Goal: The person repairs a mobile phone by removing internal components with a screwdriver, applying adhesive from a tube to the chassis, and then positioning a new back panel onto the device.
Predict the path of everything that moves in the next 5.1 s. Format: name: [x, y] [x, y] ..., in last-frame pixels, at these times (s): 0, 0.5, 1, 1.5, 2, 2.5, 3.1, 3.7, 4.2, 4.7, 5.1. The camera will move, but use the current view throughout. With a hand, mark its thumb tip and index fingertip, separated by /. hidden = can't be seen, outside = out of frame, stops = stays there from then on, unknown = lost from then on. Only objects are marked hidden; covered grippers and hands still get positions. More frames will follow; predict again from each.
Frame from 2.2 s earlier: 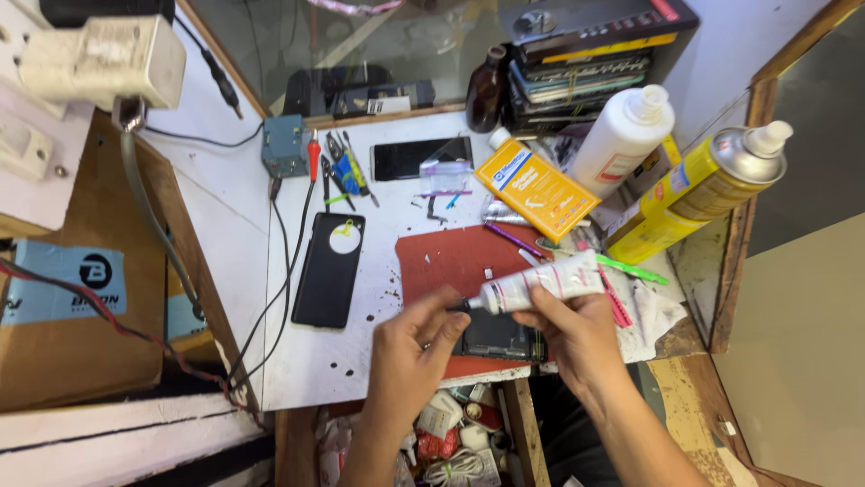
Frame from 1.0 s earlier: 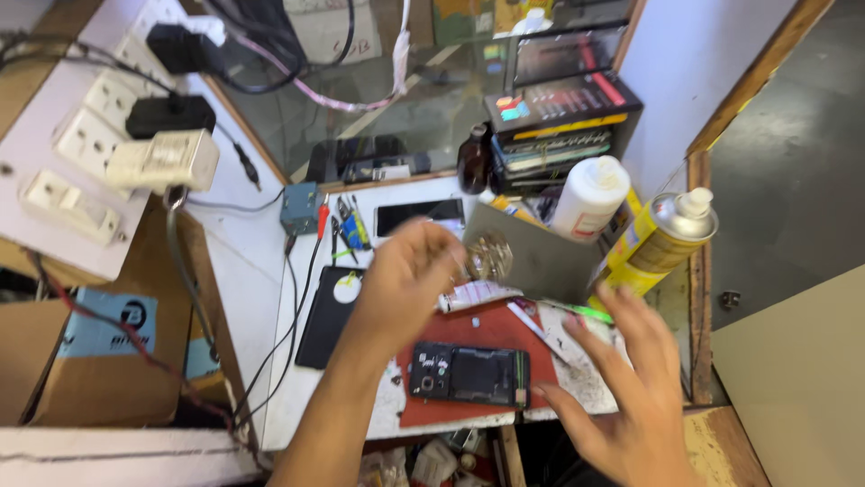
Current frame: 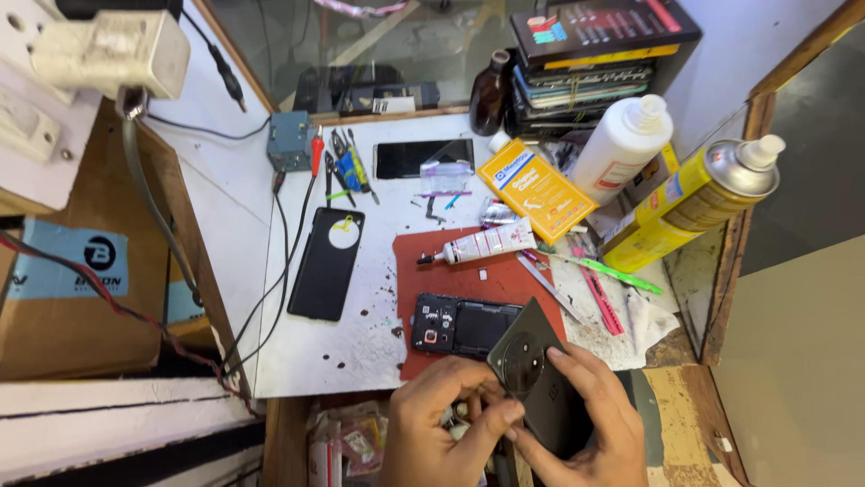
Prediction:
gray phone back panel: [543, 379] [509, 362] [619, 281] [544, 287] [586, 313] [593, 327] [594, 330] [599, 337] [604, 340] [608, 344] [642, 343]
left hand: [511, 405]/[497, 384] [478, 372]/[471, 380] [290, 307]/[295, 306] [411, 327]/[414, 315] [426, 335]/[428, 325] [420, 334]/[416, 332] [417, 323]/[417, 310] [438, 319]/[443, 321] [432, 327]/[440, 323] [440, 324]/[437, 319] [522, 300]/[534, 281]
right hand: [514, 428]/[556, 355] [482, 413]/[526, 340] [599, 334]/[616, 273] [531, 334]/[547, 259] [566, 356]/[599, 282] [571, 370]/[611, 296] [571, 373]/[613, 298] [573, 377]/[620, 304] [578, 381]/[625, 308] [581, 384]/[628, 311] [603, 385]/[661, 316]

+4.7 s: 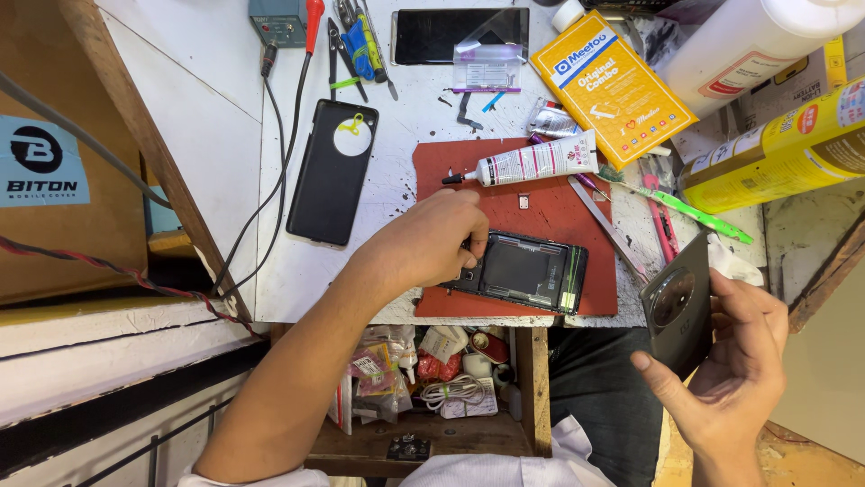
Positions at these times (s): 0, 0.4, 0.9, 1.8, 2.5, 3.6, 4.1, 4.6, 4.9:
gray phone back panel: [679, 310] [724, 313] [743, 333] [708, 329] [712, 330] [495, 263] [487, 264] stops
metal tweezers: [607, 227] [607, 227] [489, 182] [402, 236] [403, 236] [356, 192] [368, 219] stops
left hand: [468, 262]/[466, 256] [573, 244]/[591, 223] [472, 195]/[472, 173] [428, 242]/[430, 236] [430, 242]/[432, 237] [370, 233]/[332, 175] [433, 267]/[429, 260] [438, 273]/[432, 264] [440, 273]/[432, 265]
right hand: [636, 352]/[716, 274] [663, 355]/[759, 284] [678, 370]/[775, 300] [646, 376]/[734, 300] [648, 376]/[735, 303] [518, 314]/[503, 221] [506, 315]/[489, 223] stops

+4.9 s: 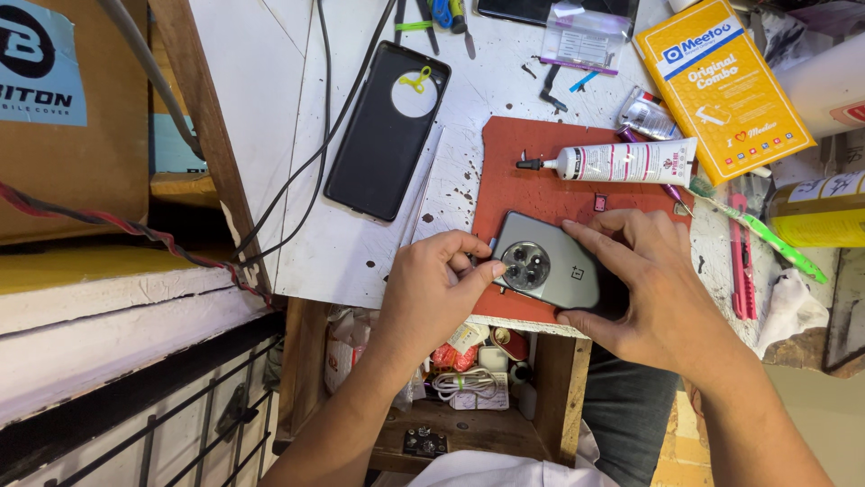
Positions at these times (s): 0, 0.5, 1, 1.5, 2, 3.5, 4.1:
gray phone back panel: [556, 265] [555, 263] [550, 260] [550, 261] [554, 267] [553, 266] [589, 323]
open black phone chassis: [493, 249] hidden hidden hidden hidden [548, 268] [582, 325]
left hand: [498, 267]/[486, 255] [501, 267]/[487, 253] [501, 267]/[507, 235] [503, 271]/[514, 227] [536, 289]/[529, 231] [544, 286]/[516, 221] [567, 310]/[573, 287]
right hand: [569, 325]/[570, 224] [568, 324]/[569, 224] [541, 313]/[563, 220] [535, 304]/[563, 226] [537, 307]/[566, 228] [581, 324]/[598, 257] [546, 330]/[559, 304]

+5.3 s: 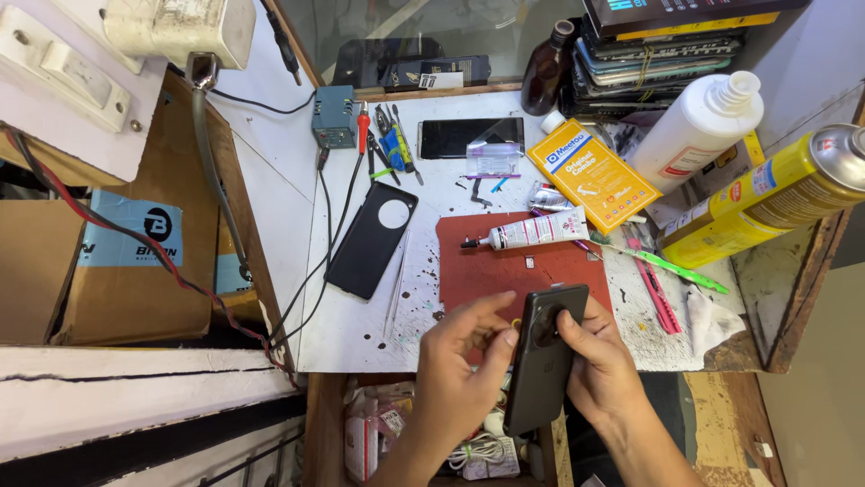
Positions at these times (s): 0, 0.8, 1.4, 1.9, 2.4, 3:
gray phone back panel: [545, 360] [556, 376] [558, 382] [540, 386] [545, 381] [527, 428]
open black phone chassis: [527, 360] [537, 379] [541, 386] [523, 387] [527, 383] [514, 430]
yellow rubber band: [515, 325] [498, 344] [500, 338] [508, 341] [517, 347] [528, 356]
left hand: [509, 333]/[510, 300] [495, 341]/[492, 339] [491, 339]/[487, 341] [507, 344]/[509, 339] [504, 356]/[497, 374] [542, 354]/[553, 314]
right hand: [561, 317]/[546, 306] [562, 332]/[548, 321] [566, 329]/[548, 323] [549, 338]/[533, 329] [553, 337]/[538, 327] [533, 444]/[544, 420]

